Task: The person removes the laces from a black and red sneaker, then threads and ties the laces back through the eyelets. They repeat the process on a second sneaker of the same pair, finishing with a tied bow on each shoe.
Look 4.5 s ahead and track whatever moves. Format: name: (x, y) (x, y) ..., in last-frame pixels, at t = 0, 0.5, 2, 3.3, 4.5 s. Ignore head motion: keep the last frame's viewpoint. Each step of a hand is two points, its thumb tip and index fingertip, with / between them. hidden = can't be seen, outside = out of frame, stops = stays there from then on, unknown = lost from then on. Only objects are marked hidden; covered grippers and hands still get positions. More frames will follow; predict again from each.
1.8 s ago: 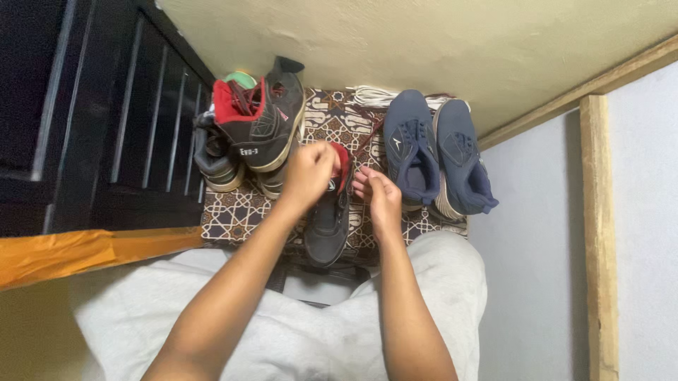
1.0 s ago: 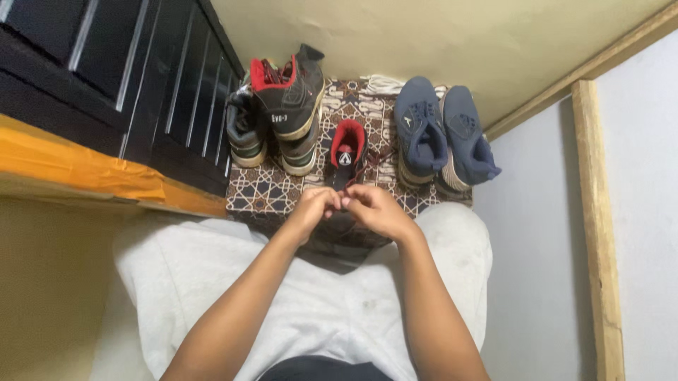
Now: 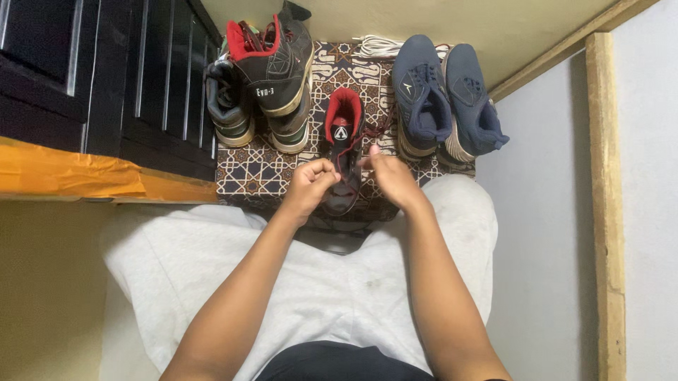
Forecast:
black and red shoelace: (352, 161) (346, 196) (380, 174) (364, 173) (358, 169)
left hand: (337, 175)/(335, 180) (325, 208)/(323, 209) (352, 182)/(353, 180) (351, 171)/(352, 163) (349, 168)/(350, 163)
right hand: (374, 145)/(361, 162) (384, 130)/(374, 129) (401, 171)/(417, 163) (374, 174)/(376, 173) (359, 179)/(367, 169)

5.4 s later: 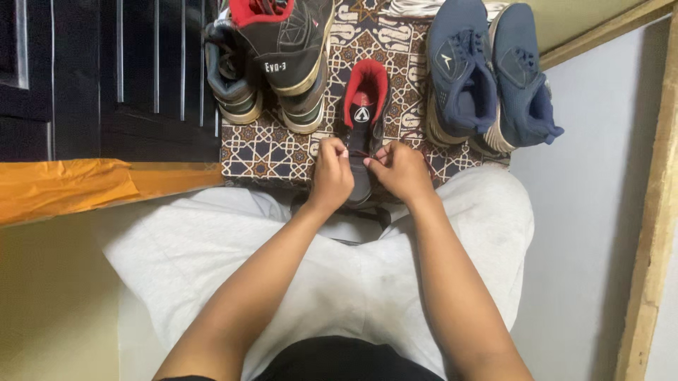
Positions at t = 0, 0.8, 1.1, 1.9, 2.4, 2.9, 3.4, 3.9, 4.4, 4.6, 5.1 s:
black and red shoelace: (360, 155) (374, 160) (370, 158) (367, 158) (366, 161) (353, 148) (324, 142) (354, 153) (365, 165) (370, 162) (355, 159)
left hand: (345, 152)/(342, 145) (362, 161)/(359, 157) (352, 152)/(349, 147) (346, 145)/(342, 142) (357, 156)/(352, 155) (330, 133)/(333, 137) (238, 108)/(257, 109) (330, 144)/(339, 135) (347, 149)/(353, 142) (353, 152)/(355, 141) (357, 162)/(354, 142)
right hand: (367, 163)/(383, 158) (389, 163)/(383, 156) (383, 161)/(383, 153) (382, 157)/(387, 159) (361, 173)/(383, 157) (359, 174)/(383, 155) (360, 174)/(384, 156) (361, 163)/(397, 143) (376, 160)/(371, 144) (388, 159)/(387, 150) (359, 162)/(361, 155)

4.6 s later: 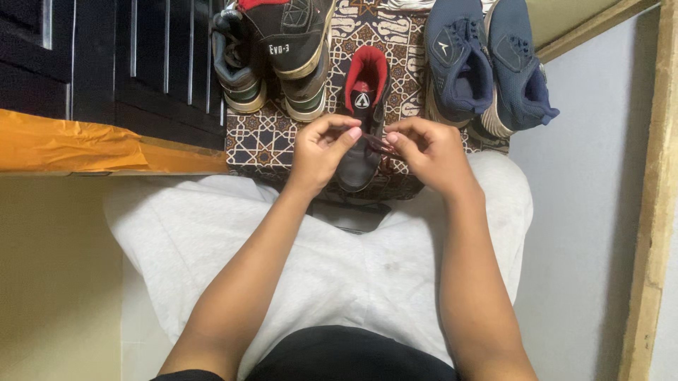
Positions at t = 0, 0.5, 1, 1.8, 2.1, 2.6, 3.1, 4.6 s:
black and red shoelace: (374, 142) (358, 143) (355, 146) (352, 143) (352, 143) (331, 132) (286, 132) (368, 164)
left hand: (357, 131)/(359, 122) (361, 147)/(357, 127) (350, 143)/(343, 133) (347, 142)/(345, 134) (341, 139)/(341, 136) (291, 120)/(293, 118) (135, 116)/(139, 107) (358, 139)/(365, 140)
right hand: (391, 137)/(390, 130) (363, 146)/(364, 140) (361, 143)/(362, 140) (356, 142)/(358, 138) (351, 151)/(356, 137) (354, 161)/(382, 140) (354, 157)/(382, 137) (364, 227)/(358, 216)

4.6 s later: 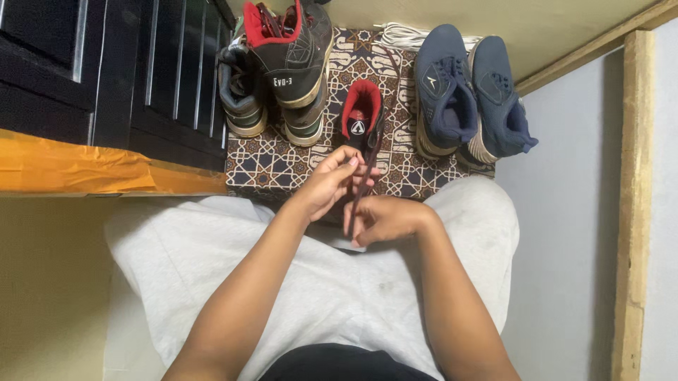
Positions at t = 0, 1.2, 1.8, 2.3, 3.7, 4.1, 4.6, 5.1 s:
black and red shoelace: (363, 185) (361, 171) (345, 179) (362, 165) (354, 179) (352, 167) (358, 165) (379, 175)
left hand: (354, 162)/(360, 163) (339, 160)/(345, 161) (326, 148)/(330, 151) (348, 160)/(354, 159) (335, 166)/(332, 164) (342, 172)/(335, 160) (348, 167)/(335, 159) (347, 166)/(334, 158)
right hand: (360, 245)/(353, 234) (385, 154)/(367, 143) (359, 195)/(346, 187) (375, 146)/(369, 142) (368, 195)/(378, 191) (362, 162)/(368, 182) (372, 150)/(387, 169) (434, 174)/(441, 202)

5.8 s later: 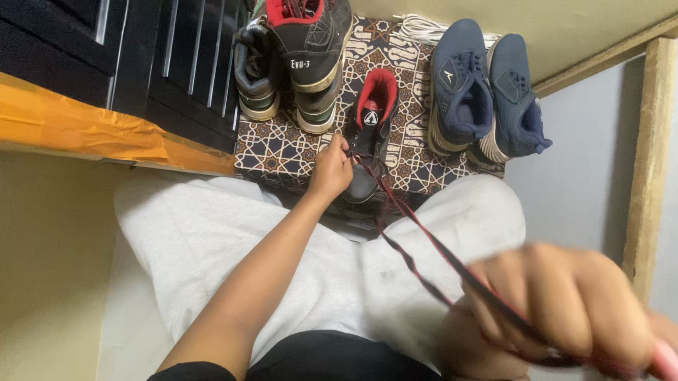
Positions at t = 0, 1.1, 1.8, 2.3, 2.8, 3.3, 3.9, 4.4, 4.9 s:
black and red shoelace: (429, 238) (467, 241) (414, 95) (361, 104) (317, 153) (358, 153) (354, 150) (354, 151) (354, 145)
left hand: (349, 158)/(345, 145) (357, 158)/(361, 146) (322, 120)/(327, 120) (214, 101)/(220, 100) (298, 130)/(282, 123) (351, 149)/(345, 144) (348, 150)/(347, 143) (353, 152)/(346, 145) (349, 146)/(348, 141)
right hand: (671, 363)/(612, 361) (673, 304)/(646, 281) (504, 142)/(462, 142) (501, 109)/(493, 101) (423, 142)/(410, 126) (368, 150)/(370, 148) (363, 148)/(364, 145) (361, 149)/(364, 148) (364, 145)/(373, 151)

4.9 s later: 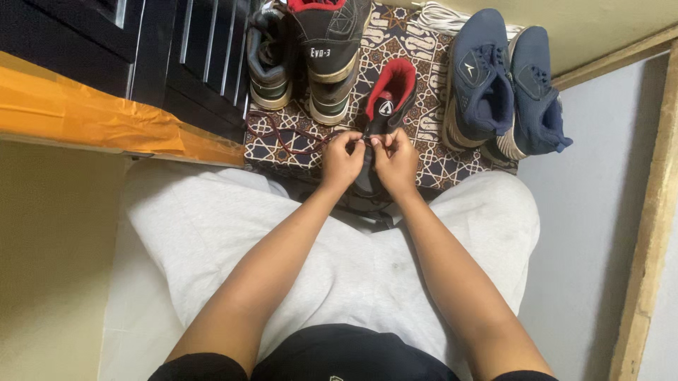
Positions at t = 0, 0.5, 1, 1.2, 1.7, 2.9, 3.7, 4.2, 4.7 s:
black and red shoelace: (366, 140) (366, 137) (344, 130) (335, 134) (369, 146) (366, 141) (368, 143) (365, 141) (360, 143)
left hand: (361, 140)/(359, 135) (362, 135)/(360, 135) (309, 113)/(315, 112) (310, 96)/(312, 98) (362, 140)/(361, 137) (358, 135)/(356, 133) (362, 133)/(361, 126) (356, 130)/(356, 126) (350, 152)/(344, 120)
right hand: (376, 140)/(386, 146) (370, 140)/(378, 136) (365, 143)/(379, 134) (364, 157)/(381, 132) (391, 139)/(404, 130) (391, 140)/(402, 129) (390, 140)/(399, 130) (398, 140)/(406, 130) (396, 138)/(403, 132)

